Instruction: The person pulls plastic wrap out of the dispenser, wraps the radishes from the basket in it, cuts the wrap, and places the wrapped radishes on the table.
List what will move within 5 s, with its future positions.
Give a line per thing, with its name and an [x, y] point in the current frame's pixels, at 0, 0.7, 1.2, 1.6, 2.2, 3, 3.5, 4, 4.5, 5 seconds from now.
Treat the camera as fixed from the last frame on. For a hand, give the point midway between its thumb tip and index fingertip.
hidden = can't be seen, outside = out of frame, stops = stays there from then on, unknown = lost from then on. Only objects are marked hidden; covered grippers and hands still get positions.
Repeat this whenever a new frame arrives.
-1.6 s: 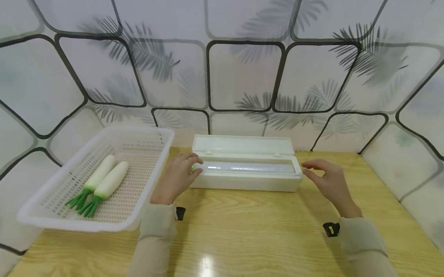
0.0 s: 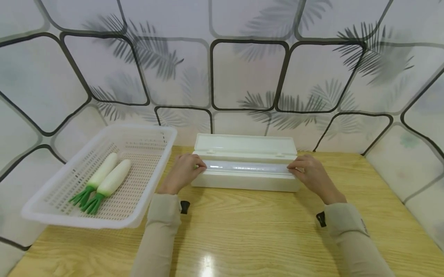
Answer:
clear plastic wrap sheet: [246, 167] [247, 166] [248, 163] [248, 161] [250, 160] [251, 154] [253, 150] [254, 146] [257, 142] [261, 138]
left hand: [206, 169] [205, 161] [205, 156] [206, 154] [204, 150] [202, 137] [200, 129] [197, 120] [195, 110] [188, 97]
right hand: [288, 169] [291, 164] [292, 160] [294, 157] [299, 152] [309, 143] [318, 135] [330, 126] [347, 117] [368, 108]

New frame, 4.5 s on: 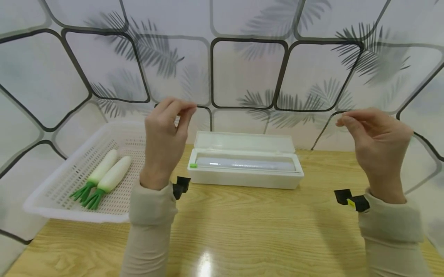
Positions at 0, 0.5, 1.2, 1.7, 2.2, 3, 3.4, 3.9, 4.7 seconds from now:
clear plastic wrap sheet: [256, 138] [260, 135] [262, 151] [256, 197] [251, 225] [248, 224] [248, 225] [248, 224] [245, 227]
left hand: [196, 107] [190, 94] [182, 133] [183, 231] outside outside outside outside [194, 224]
right hand: [343, 115] [363, 106] [378, 145] [360, 237] outside outside outside unknown

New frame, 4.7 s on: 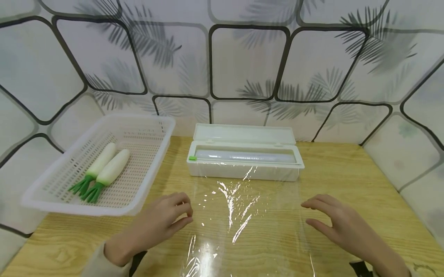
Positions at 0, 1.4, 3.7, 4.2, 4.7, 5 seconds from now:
white radish with green leaves: [101, 162] hidden hidden hidden [116, 154] [121, 140]
left hand: [193, 218] [132, 161] unknown
right hand: [302, 214] [282, 176] [222, 183] [223, 184] [233, 179] [239, 177]

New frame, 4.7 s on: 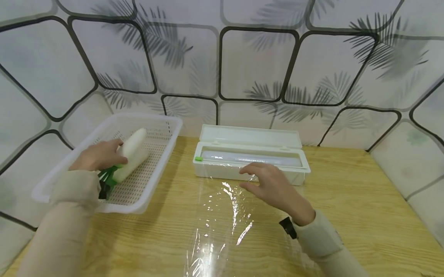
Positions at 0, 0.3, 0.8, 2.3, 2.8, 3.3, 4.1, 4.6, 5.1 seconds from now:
white radish with green leaves: [126, 151] [132, 137] [157, 135] [213, 171] [229, 190] [232, 197] [245, 200] [250, 217] [250, 226]
left hand: [125, 152] [132, 140] [156, 137] [206, 174] [220, 190] [223, 197] [223, 199] [224, 213] [226, 223]
right hand: [240, 179] [247, 178] [260, 178] [265, 174] [259, 181] [257, 193] [268, 200] [275, 219] [273, 229]

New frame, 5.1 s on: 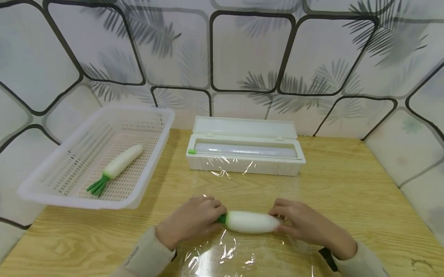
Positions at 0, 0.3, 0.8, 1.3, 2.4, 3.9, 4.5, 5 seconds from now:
clear plastic wrap sheet: [245, 217] [245, 217] [245, 217] [245, 217] [246, 217] [248, 204] [247, 201] [247, 199]
left hand: [222, 220] [220, 222] [220, 220] [208, 219] [179, 267] [186, 217] [191, 206] [192, 198]
right hand: [270, 224] [267, 224] [268, 222] [282, 222] outside [316, 227] [311, 212] [304, 206]

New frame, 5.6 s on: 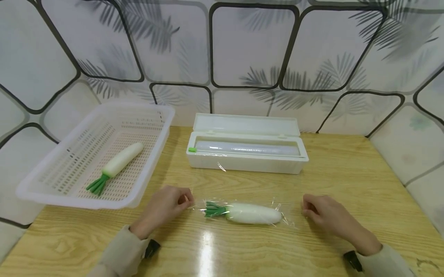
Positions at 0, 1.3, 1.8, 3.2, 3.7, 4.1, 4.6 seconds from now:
white radish with green leaves: [246, 213] [247, 219] [247, 219] [246, 219] [246, 210] [246, 204] [246, 199]
clear plastic wrap sheet: [248, 195] [246, 198] [247, 199] [246, 198] [246, 192] [246, 188] [246, 185]
left hand: [192, 204] [193, 208] [194, 211] [211, 221] [213, 210] [215, 200] [215, 198]
right hand: [303, 212] [299, 216] [299, 218] [274, 225] [270, 214] [269, 205] [268, 201]

